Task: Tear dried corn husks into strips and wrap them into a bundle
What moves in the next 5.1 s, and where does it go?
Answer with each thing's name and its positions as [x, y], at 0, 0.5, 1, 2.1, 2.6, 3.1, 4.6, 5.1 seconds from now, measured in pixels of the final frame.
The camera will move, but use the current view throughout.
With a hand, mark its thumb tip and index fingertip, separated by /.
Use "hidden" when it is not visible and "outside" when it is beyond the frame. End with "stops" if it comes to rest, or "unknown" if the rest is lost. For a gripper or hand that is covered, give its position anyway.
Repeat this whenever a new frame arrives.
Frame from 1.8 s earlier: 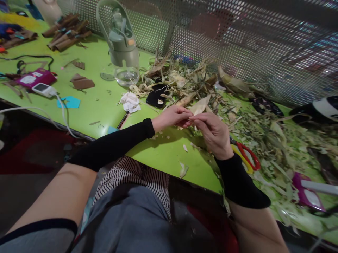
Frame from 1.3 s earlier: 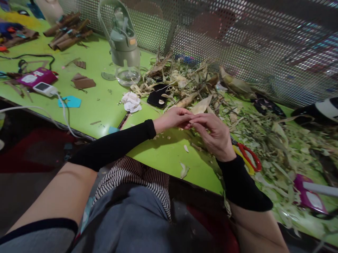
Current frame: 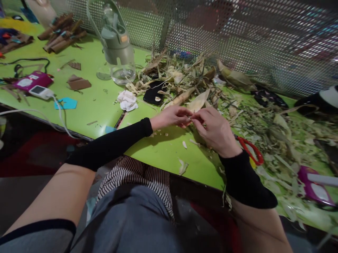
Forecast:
small pale corn husk strip bundle: [191, 119] [191, 119] [189, 117] [192, 119] [194, 118] [194, 118] [199, 114] [194, 119]
left hand: [190, 119]/[193, 118] [192, 120]/[191, 119] [189, 117]/[188, 116] [191, 117]/[189, 117] [192, 117]/[184, 116] [195, 123]/[188, 117] [203, 117]/[193, 122] [196, 126]/[192, 128]
right hand: [192, 119]/[190, 121] [193, 119]/[192, 118] [190, 117]/[193, 117] [197, 112]/[202, 110] [199, 109]/[195, 115] [208, 104]/[203, 114] [203, 109]/[200, 120] [197, 113]/[193, 116]

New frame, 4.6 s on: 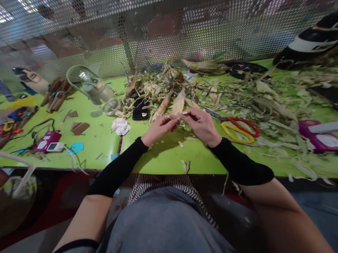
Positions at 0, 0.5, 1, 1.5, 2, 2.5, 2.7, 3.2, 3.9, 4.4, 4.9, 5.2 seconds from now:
small pale corn husk strip bundle: [179, 117] [178, 121] [180, 131] [175, 120] [171, 120] [175, 117] [176, 119] [175, 117] [174, 120] stops
left hand: [182, 118]/[178, 124] [182, 126]/[181, 129] [185, 131]/[185, 135] [177, 119]/[179, 122] [172, 118]/[175, 117] [178, 117]/[175, 117] [177, 116]/[175, 117] [180, 121]/[175, 121] [175, 118]/[179, 116] [176, 118]/[174, 117] [175, 120]/[175, 119] [179, 119]/[175, 119]
right hand: [179, 113]/[183, 120] [176, 117]/[176, 119] [177, 117]/[180, 121] [177, 115]/[186, 122] [171, 130]/[182, 135] [174, 118]/[181, 126] [172, 123]/[180, 130] [175, 115]/[176, 119] [179, 109]/[180, 116] [173, 121]/[177, 120] [175, 121]/[174, 118] [176, 119]/[173, 116]

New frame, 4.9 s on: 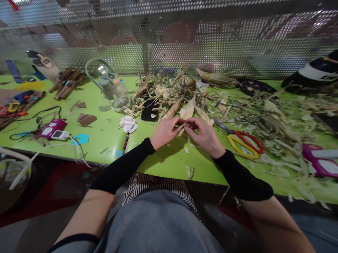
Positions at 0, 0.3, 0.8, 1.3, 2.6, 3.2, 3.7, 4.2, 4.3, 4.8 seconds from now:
small pale corn husk strip bundle: [182, 127] [183, 126] [183, 120] [185, 120] [193, 140] [184, 120] [183, 125] stops
left hand: [183, 126]/[183, 125] [188, 125]/[183, 125] [188, 122]/[187, 121] [189, 124]/[189, 123] [196, 134]/[190, 141] [188, 120]/[186, 120] [187, 125]/[180, 122] [186, 124]/[182, 120] [188, 125]/[185, 120] [181, 118]/[180, 117]
right hand: [184, 127]/[183, 124] [186, 126]/[182, 122] [188, 125]/[186, 125] [192, 121]/[190, 122] [195, 135]/[204, 144] [187, 124]/[190, 129] [184, 128]/[185, 129] [184, 124]/[187, 127] [184, 123]/[186, 126] [183, 127]/[185, 129]

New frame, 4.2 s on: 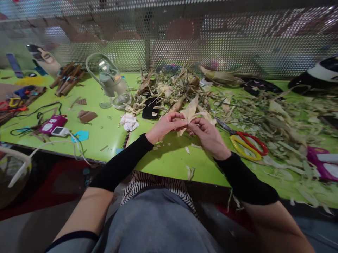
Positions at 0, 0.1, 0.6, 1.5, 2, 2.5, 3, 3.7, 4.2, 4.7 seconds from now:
small pale corn husk strip bundle: [186, 124] [186, 121] [184, 122] [186, 124] [185, 126] [185, 123] [187, 120] [191, 119] stops
left hand: [188, 123]/[184, 120] [190, 124]/[187, 120] [183, 117]/[182, 116] [190, 123]/[186, 122] [187, 123]/[184, 123] [187, 127]/[187, 126] [189, 120]/[187, 125] [191, 122]/[190, 126] stops
right hand: [186, 123]/[188, 126] [186, 123]/[188, 126] [184, 126]/[186, 128] [187, 123]/[188, 126] [183, 129]/[186, 130] [187, 125]/[185, 126] [189, 123]/[190, 124] [190, 121]/[190, 122] stops

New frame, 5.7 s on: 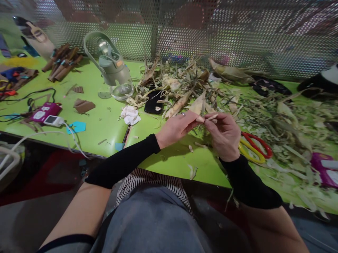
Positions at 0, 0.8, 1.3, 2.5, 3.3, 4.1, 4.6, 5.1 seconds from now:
small pale corn husk strip bundle: [203, 119] [195, 121] [193, 121] [190, 125] [192, 122] [197, 124] [198, 125] [198, 127]
left hand: [199, 121]/[200, 123] [197, 122]/[193, 123] [195, 127]/[191, 124] [190, 127]/[187, 123] [193, 127]/[189, 121] [199, 126]/[193, 125] [199, 129]/[195, 128] [201, 129]/[194, 129]
right hand: [203, 121]/[205, 117] [194, 124]/[196, 127] [193, 125]/[193, 127] [191, 130]/[190, 132] [195, 127]/[193, 129] [198, 126]/[197, 129] [198, 131]/[197, 132] [200, 130]/[200, 133]

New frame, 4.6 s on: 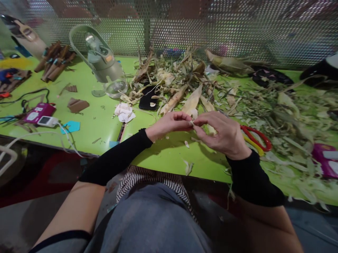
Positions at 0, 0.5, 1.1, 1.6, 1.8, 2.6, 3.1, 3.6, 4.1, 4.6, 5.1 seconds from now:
left hand: [195, 123]/[191, 123] [196, 124]/[190, 123] [195, 121]/[190, 120] [193, 118]/[189, 117] [194, 117]/[190, 117] [193, 116]/[189, 116] [188, 118]/[188, 118] [192, 117]/[187, 115] [197, 122]/[190, 118] [193, 118]/[191, 117] [189, 118]/[185, 118]
right hand: [194, 125]/[192, 126] [195, 125]/[195, 127] [194, 120]/[195, 123] [193, 118]/[195, 119] [193, 117]/[194, 117] [190, 115]/[193, 115] [187, 121]/[191, 122] [191, 116]/[192, 117] [188, 119]/[198, 111] [191, 117]/[199, 110] [185, 121]/[190, 113]

